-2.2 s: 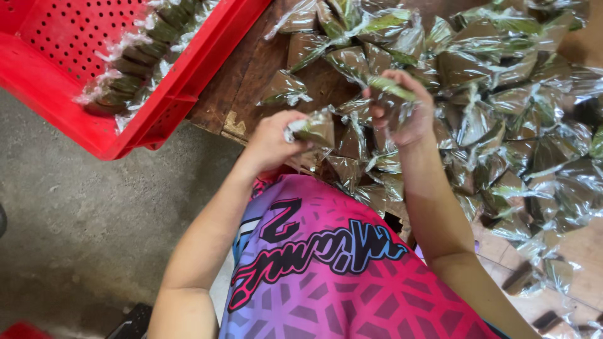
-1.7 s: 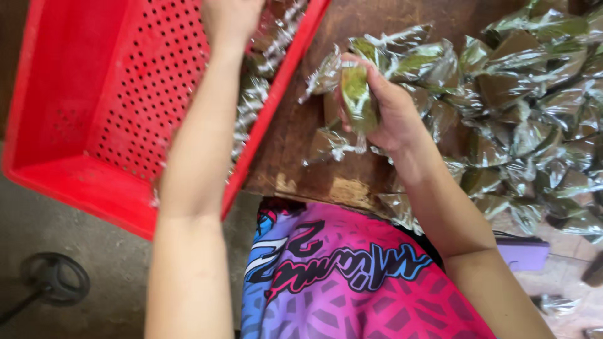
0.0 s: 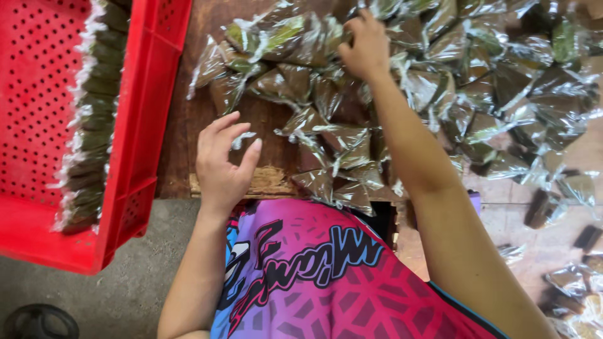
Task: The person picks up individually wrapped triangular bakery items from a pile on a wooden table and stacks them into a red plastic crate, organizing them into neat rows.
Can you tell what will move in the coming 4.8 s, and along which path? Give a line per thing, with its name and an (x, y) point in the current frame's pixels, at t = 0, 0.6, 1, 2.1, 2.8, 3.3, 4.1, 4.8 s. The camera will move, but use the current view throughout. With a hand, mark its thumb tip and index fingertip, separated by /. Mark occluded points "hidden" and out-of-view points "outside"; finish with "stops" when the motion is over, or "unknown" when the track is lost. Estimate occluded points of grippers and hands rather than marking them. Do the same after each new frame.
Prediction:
wrapped green-edged triangular pastry: (241, 38) (241, 38) (265, 66) (240, 180) (241, 155) (248, 160) (259, 153) (264, 152)
wrapped green-edged triangular pastry: hidden outside outside (239, 184) (274, 129) (260, 164) (263, 164) (271, 161)
left hand: (257, 144)/(246, 126) (273, 82)/(259, 49) (270, 79)/(252, 65) (247, 190)/(241, 163) (239, 164)/(246, 140) (249, 173)/(256, 147) (258, 172)/(262, 142) (261, 168)/(263, 143)

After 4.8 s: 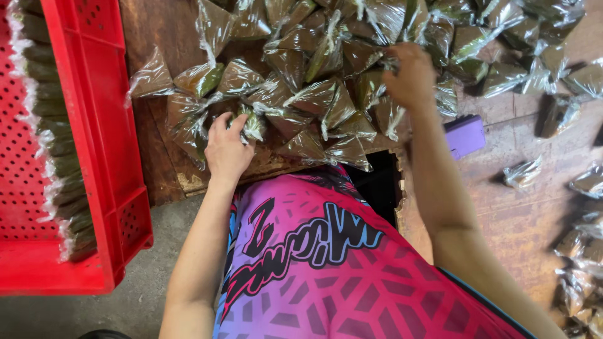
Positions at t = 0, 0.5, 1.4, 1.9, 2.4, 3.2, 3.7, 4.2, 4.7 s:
wrapped green-edged triangular pastry: (249, 124) (228, 132) outside outside outside hidden hidden hidden hidden
wrapped green-edged triangular pastry: (255, 125) (234, 130) outside hidden hidden hidden hidden hidden hidden
wrapped green-edged triangular pastry: hidden (421, 48) (271, 67) (263, 63) (208, 71) (128, 161) (16, 286) (62, 270) (74, 271)
wrapped triangular pastry: (200, 80) (200, 80) (200, 80) (200, 80) (200, 80) (200, 80) (200, 80) (188, 29) (81, 214)
left hand: (251, 142)/(245, 116) (236, 148)/(221, 125) outside outside outside (152, 156)/(138, 148) (14, 274)/(8, 282) (54, 248)/(58, 243) (84, 263)/(76, 254)
right hand: (391, 75)/(390, 48) (416, 57)/(433, 45) (286, 43)/(288, 32) (276, 37)/(277, 34) (217, 78)/(214, 53) (223, 136)/(216, 136) (205, 166)/(199, 154) (172, 39)/(167, 19) (47, 229)/(26, 239)

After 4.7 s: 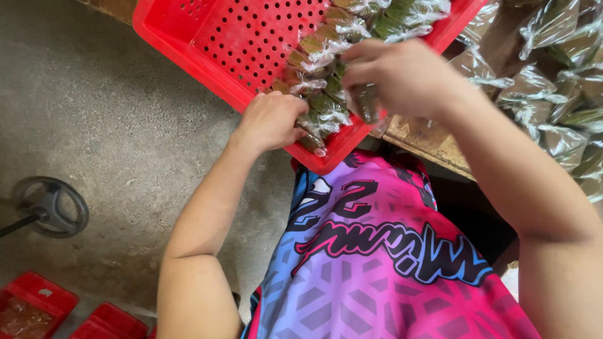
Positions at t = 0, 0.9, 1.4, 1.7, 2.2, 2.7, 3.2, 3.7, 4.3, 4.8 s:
wrapped green-edged triangular pastry: (311, 139) (253, 120) stops
wrapped triangular pastry: (364, 99) (314, 121) (280, 105) stops
wrapped triangular pastry: (471, 66) (471, 66) (471, 66) (445, 58) (460, 69) (435, 98) (360, 105) (288, 83) (277, 83) (266, 86)
wrapped triangular pastry: (528, 87) (528, 87) (528, 87) (484, 76) (523, 76) (447, 88) (372, 77) (299, 71) (288, 72) (278, 69)
left hand: (301, 136)/(298, 122) (325, 141)/(315, 113) (454, 105)/(461, 78) (432, 77)/(442, 55) (440, 63)/(451, 40) (428, 79)/(437, 69) (347, 85)/(350, 72) (279, 46)/(279, 46) (285, 95)/(280, 35) (413, 106)/(431, 64)
right hand: (380, 95)/(348, 86) (382, 123)/(379, 114) (506, 100)/(516, 91) (467, 87)/(500, 60) (544, 89)/(547, 61) (488, 97)/(470, 71) (380, 101)/(378, 65) (296, 102)/(296, 50) (299, 98)/(304, 75) (481, 92)/(491, 77)

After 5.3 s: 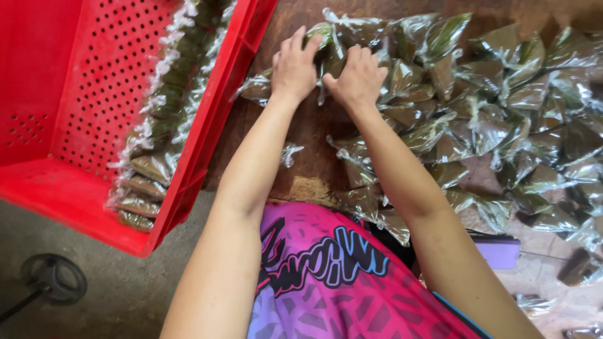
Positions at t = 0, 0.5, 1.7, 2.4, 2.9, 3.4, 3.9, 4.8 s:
wrapped green-edged triangular pastry: (318, 38) (288, 94) (229, 214) (88, 149) (128, 138) (135, 144) (122, 156) (122, 156)
wrapped green-edged triangular pastry: (334, 58) (399, 108) (250, 178) (84, 137) (117, 123) (118, 127) (130, 136) (130, 136)
wrapped triangular pastry: (257, 88) (257, 88) (257, 88) (257, 88) (257, 88) (257, 88) (257, 88) (244, 87)
left hand: (311, 64)/(319, 35) (288, 118)/(278, 102) (237, 238)/(213, 205) (45, 129)/(56, 116) (84, 114)/(103, 102) (130, 140)/(111, 101) (64, 158)/(34, 131) (264, 117)/(252, 90)
right hand: (328, 77)/(353, 54) (432, 124)/(415, 84) (252, 180)/(216, 170) (91, 157)/(56, 124) (104, 150)/(95, 105) (122, 146)/(125, 125) (235, 160)/(219, 149) (434, 57)/(449, 49)

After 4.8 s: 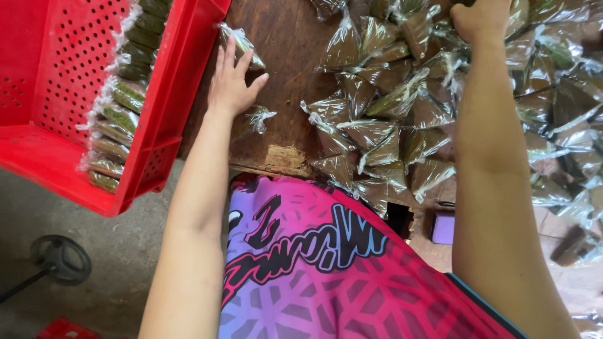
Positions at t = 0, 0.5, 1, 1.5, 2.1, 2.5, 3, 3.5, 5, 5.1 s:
wrapped triangular pastry: (241, 49) (262, 75) (254, 76) stops
wrapped triangular pastry: (466, 5) (509, 39) (322, 146) (334, 135) (293, 138) (315, 181) (287, 159) (285, 159) (200, 135) (186, 131)
wrapped triangular pastry: (341, 45) (341, 45) (335, 29) (308, 96) (287, 125) (312, 174) (283, 151) (277, 152) (185, 140) (170, 137)
wrapped green-edged triangular pastry: hidden hidden hidden hidden (368, 184) (372, 174) (344, 163) (344, 175) (214, 124) (201, 122)
left hand: (263, 82)/(250, 53) (307, 109)/(298, 87) (334, 45)/(320, 26) (308, 103)/(304, 65) (283, 123)/(297, 97) (325, 180)/(342, 167) (288, 147)/(303, 130) (285, 144)/(281, 129) (183, 133)/(177, 112) (163, 133)/(158, 108)
right hand: (460, 11)/outside (546, 70)/(525, 33) (332, 152)/(323, 131) (361, 137)/(348, 125) (380, 182)/(391, 182) (365, 183)/(384, 168) (349, 166)/(362, 153) (344, 176)/(345, 144) (212, 125)/(211, 104) (190, 130)/(196, 98)

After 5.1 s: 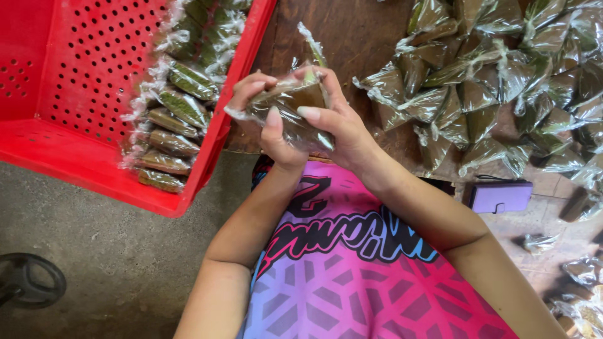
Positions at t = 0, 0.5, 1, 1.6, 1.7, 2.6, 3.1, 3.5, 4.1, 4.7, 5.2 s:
wrapped triangular pastry: (287, 111) (197, 18) (225, 33) (197, 30) (210, 41) stops
wrapped triangular pastry: (278, 118) (186, 26) (213, 51) (209, 60) stops
wrapped green-edged triangular pastry: (301, 102) (201, 5) (219, 2) (196, 3) (215, 15) stops
wrapped green-edged triangular pastry: (384, 85) (384, 85) (384, 85) (384, 85) (384, 85) (384, 85) (395, 100) (385, 107) (355, 127) (364, 125) (366, 128)
wrapped green-edged triangular pastry: hidden hidden hidden hidden hidden (459, 38) (539, 72) (444, 104) (375, 123) (379, 123) (381, 126)
wrapped triangular pastry: hidden hidden hidden hidden hidden hidden hidden hidden (450, 108) (453, 89) (389, 119)
left hand: (279, 113)/(266, 85) (163, 9)/outside (200, 29)/outside (206, 39)/outside (185, 41)/outside (393, 99)/(392, 76) (388, 113)/(377, 102) (390, 104)/(385, 94) (355, 101)/(354, 91) (370, 101)/(364, 94) (359, 99)/(367, 95)
right hand: (313, 108)/(302, 75) (205, 39)/outside (218, 26)/outside (208, 35)/outside (244, 34)/(239, 3) (439, 73)/(446, 42) (568, 71)/(537, 53) (457, 109)/(438, 95) (394, 118)/(397, 102) (479, 107)/(469, 76) (398, 139)/(399, 113)

